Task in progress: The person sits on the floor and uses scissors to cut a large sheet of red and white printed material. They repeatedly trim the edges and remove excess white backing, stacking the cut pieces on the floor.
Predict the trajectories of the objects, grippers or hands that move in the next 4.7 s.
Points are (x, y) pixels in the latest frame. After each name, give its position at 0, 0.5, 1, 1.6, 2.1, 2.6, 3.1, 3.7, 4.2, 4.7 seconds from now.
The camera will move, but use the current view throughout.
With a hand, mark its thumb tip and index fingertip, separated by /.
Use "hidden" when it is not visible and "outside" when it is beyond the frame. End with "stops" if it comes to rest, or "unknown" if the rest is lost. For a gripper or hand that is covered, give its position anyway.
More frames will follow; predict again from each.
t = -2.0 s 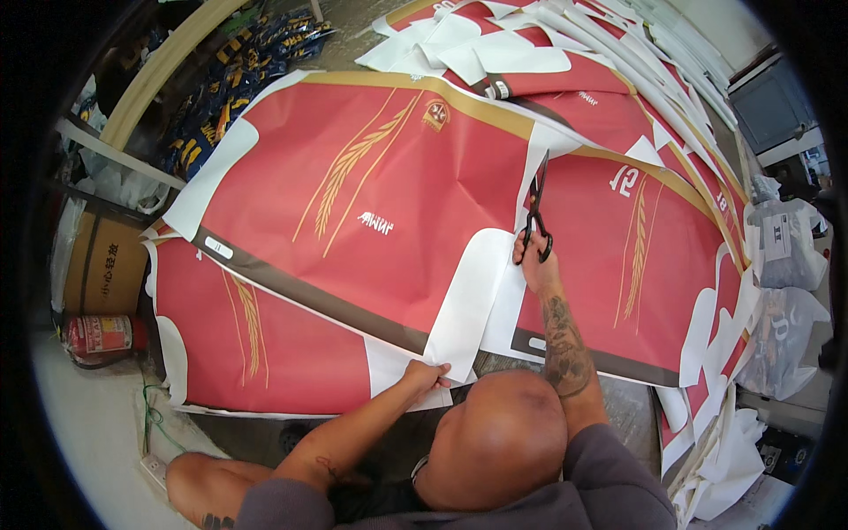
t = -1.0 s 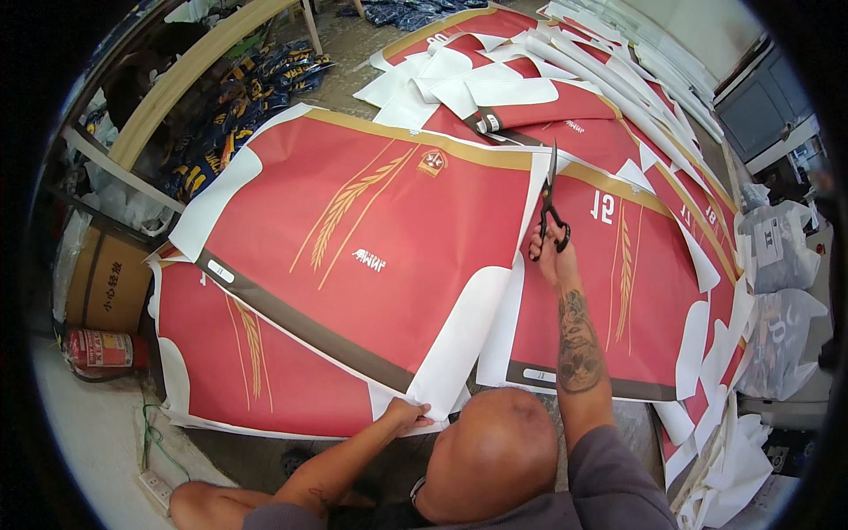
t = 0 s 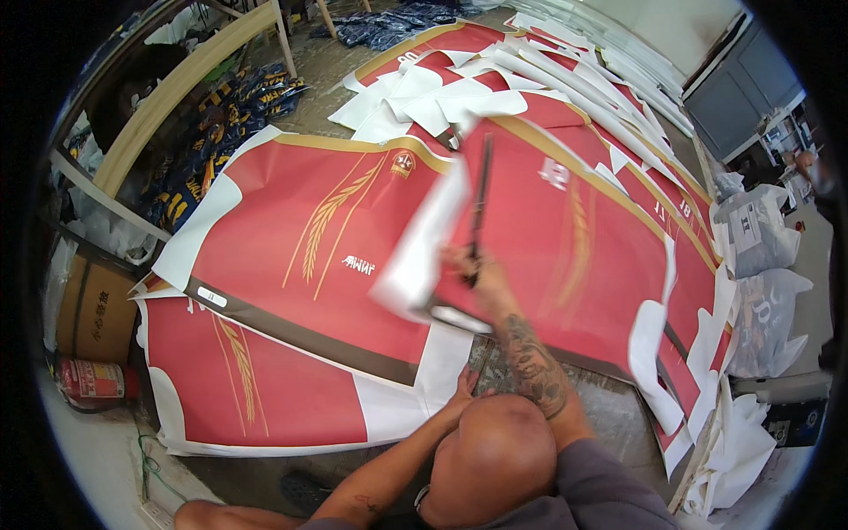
black scissors: (478, 225) (525, 351) (545, 305) (508, 158) (501, 115) (403, 256) (557, 395) (532, 397) (513, 398) (501, 378)
red panel numbered 15: (550, 252) (361, 237) (362, 259) (346, 293) (326, 315) (269, 269) stops
red printed sheet with crest, size medium: (550, 113) (550, 113) (550, 113) (540, 146) (520, 130) (463, 204) (459, 272) (439, 278) (375, 265) (371, 273)
red panel numbered 17, size medium: hidden hidden hidden hidden hidden (642, 261) (633, 286) stops
left hand: (485, 382)/(472, 364) (307, 315)/(297, 316) (269, 317)/(272, 323) (216, 374)/(226, 371) (236, 424)/(244, 420) (370, 348)/(345, 326) (394, 380)/(389, 382) (295, 258)/(296, 257) (335, 260)/(316, 233) (476, 380)/(478, 378)
right hand: (462, 258)/(464, 261) (518, 380)/(526, 386) (551, 336)/(556, 332) (511, 181)/(531, 168) (521, 136)/(522, 128) (450, 293)/(455, 274) (536, 448)/(541, 449) (546, 452)/(543, 458) (538, 461)/(531, 469) (510, 413)/(498, 424)

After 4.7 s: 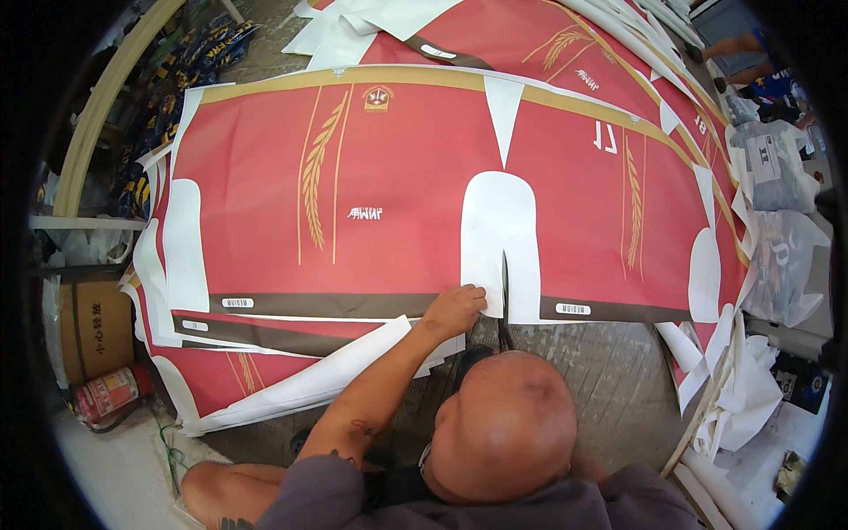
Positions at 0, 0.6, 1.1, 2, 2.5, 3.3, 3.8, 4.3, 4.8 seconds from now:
black scissors: (505, 307) (517, 153) (544, 254) (574, 127) (565, 106) (541, 404) (544, 351) (585, 264) (581, 249)
red printed sheet with crest, size medium: (344, 205) (325, 230) (302, 222) hidden hidden hidden hidden hidden hidden
red panel numbered 17, size medium: (612, 212) (612, 212) (612, 222) (319, 187) (306, 227) (162, 281) stops
red printed sheet with crest, size XL: (556, 53) (556, 53) (556, 53) (556, 53) (578, 58) (477, 184) (465, 173) (441, 205) (366, 202)
red panel numbered 17, size XL: hidden hidden hidden (702, 235) (702, 235) (697, 276) (707, 302) (707, 302) (650, 335)
left hand: (476, 312)/(479, 310) (474, 353)/(470, 354) (476, 351)/(468, 322) (223, 303)/(234, 292) (216, 339)/(223, 331) (410, 278)/(410, 274) (516, 327)/(524, 322) (503, 379)/(500, 378) (486, 350)/(484, 348)
right hand: (517, 348)/(505, 360) (506, 181)/(506, 185) (554, 262)/(554, 247) (567, 158)/(581, 159) (580, 141)/(583, 131) (528, 467)/(529, 462) (517, 393)/(511, 395) (560, 276)/(547, 275) (551, 280)/(575, 271)

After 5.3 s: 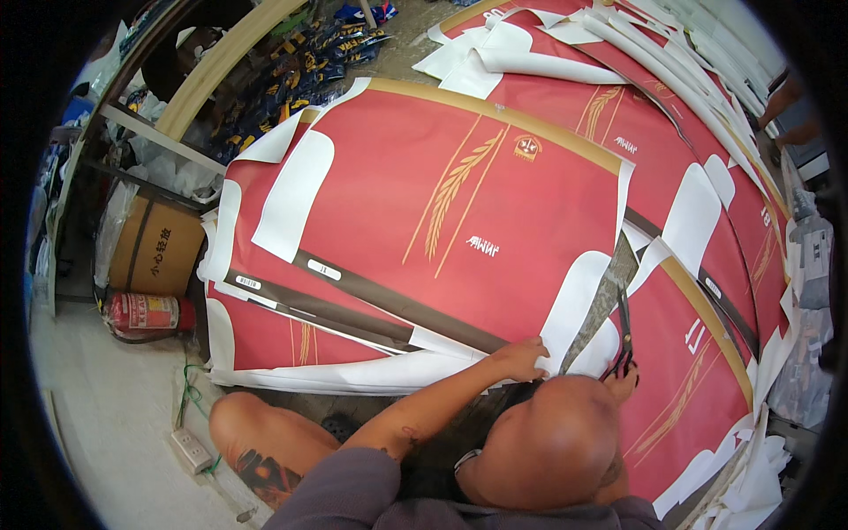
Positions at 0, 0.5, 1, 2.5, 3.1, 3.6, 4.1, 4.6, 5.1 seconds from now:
black scissors: (624, 338) (621, 332) (525, 227) (639, 352) stops
red panel numbered 17, size XL: (676, 378) (674, 385) (480, 245) (375, 246) (413, 232) (355, 235) (331, 298) (339, 312) (344, 297)
stack of cut red and white panels: (305, 347) (305, 347) (305, 347) (305, 347) (305, 347) (305, 347) (352, 308) (348, 309) (352, 288)
left hand: (542, 370)/(545, 355) (506, 331)/(506, 315) (451, 268)/(418, 259) (298, 313)/(296, 318) (312, 303)/(313, 300) (269, 260)/(269, 257) (293, 380)/(295, 386) (298, 405)/(301, 408) (308, 368)/(311, 364)
right hand: (612, 368)/(628, 365) (618, 350)/(629, 341) (526, 271)/(530, 264) (549, 324)/(555, 307) (550, 322)/(558, 317) (530, 326)/(535, 327) (491, 301)/(494, 288) (491, 311)/(499, 297) (499, 288)/(509, 267)

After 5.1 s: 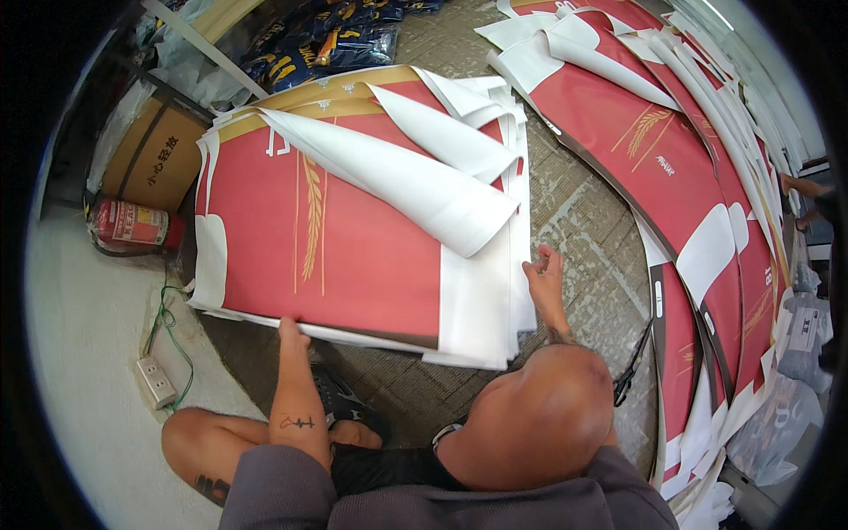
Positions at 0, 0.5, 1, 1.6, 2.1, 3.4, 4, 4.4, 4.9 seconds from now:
red panel numbered 17, size XL: (351, 238) (376, 188) (378, 172) hidden hidden hidden (468, 111) (466, 101) (470, 96)
stack of cut red and white panels: (358, 232) (383, 183) (386, 171) (360, 90) outside hidden (475, 114) (470, 120) (466, 122)
red panels numbered 0 with white back: hidden hidden hidden hidden hidden (455, 179) (455, 179) (505, 252) (733, 357)
left hand: (294, 308)/(297, 304) (281, 285)/(266, 291) (262, 280)/(263, 258) (152, 99)/(146, 81) unknown
right hand: (518, 265)/(532, 247) (449, 285)/(437, 263) (456, 255)/(459, 254) (541, 50)/(544, 28) unknown

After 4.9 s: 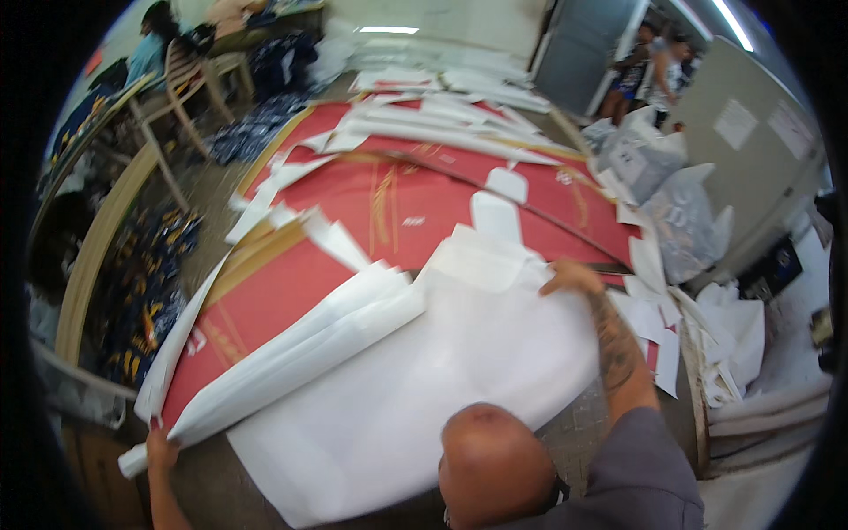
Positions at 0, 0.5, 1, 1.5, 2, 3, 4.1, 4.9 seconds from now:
red panel numbered 17, size XL: (258, 305) (233, 429) (233, 429) (233, 429) (233, 429) hidden hidden hidden
stack of cut red and white panels: (272, 325) (236, 432) (236, 432) (236, 432) (236, 432) (236, 432) (288, 446) (301, 420)
red panels numbered 0 with white back: (424, 371) (577, 162) (240, 270) (338, 301) (381, 303) (269, 392) (285, 475) (289, 465)
red printed sheet with crest and curled edge: (398, 212) (398, 212) (398, 212) (398, 212) (398, 212) (398, 212) (398, 212) (381, 225)
left hand: (178, 442)/(174, 434) (231, 499)/(230, 499) (228, 465)/(233, 467) (182, 396)/(199, 395) (304, 355)/(296, 361) (294, 514)/outside outside (224, 430)/(225, 433)
right hand: (545, 295)/(552, 281) (668, 58)/(675, 30) (180, 476)/(177, 473) (472, 364)/(458, 361) (489, 414)/(492, 406) (389, 316)/(388, 298) (403, 308)/(393, 303) (382, 294)/(367, 278)

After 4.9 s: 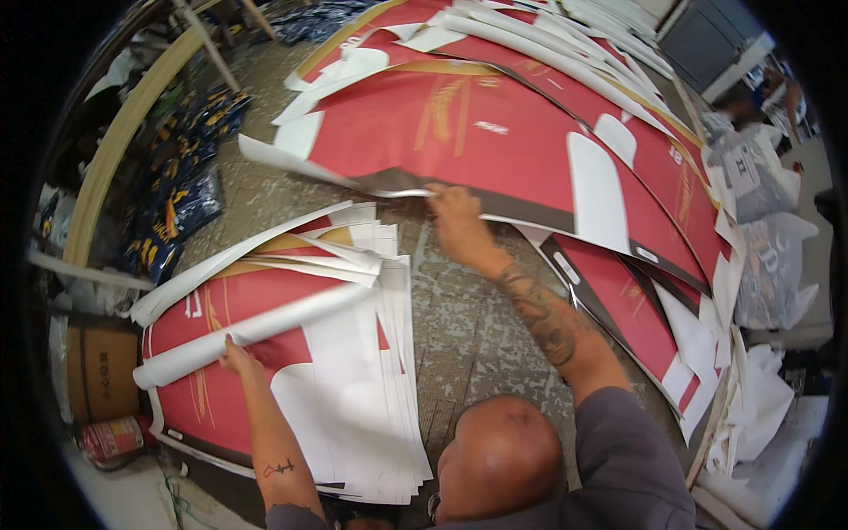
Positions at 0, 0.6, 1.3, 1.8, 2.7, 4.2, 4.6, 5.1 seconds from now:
black scissors: (583, 371) (583, 371) (572, 362) (555, 388) (478, 381) (537, 225) (538, 340) (571, 288)
red panels numbered 0 with white back: (278, 397) (260, 401) stops
red printed sheet with crest and curled edge: (457, 139) (431, 175) (369, 226) (340, 214) (324, 263) (356, 306) (353, 270) (343, 317)
red panel numbered 18: (656, 225) (647, 234) (620, 236) (603, 234) (589, 259) (589, 259) (601, 293) (621, 267)
left hand: (227, 332)/(229, 335) (309, 254)/(322, 256) (263, 311)/(267, 311) (215, 259)/(214, 254) (443, 361)/(450, 353) (462, 433)/(469, 430) (433, 383)/(440, 380) (479, 436)/(483, 421)
right hand: (440, 223)/(424, 198) (566, 396)/(574, 390) (567, 379)/(580, 366) (557, 421)/(562, 418) (500, 431)/(497, 429) (529, 237)/(517, 237) (510, 344)/(537, 332) (569, 291)/(579, 289)

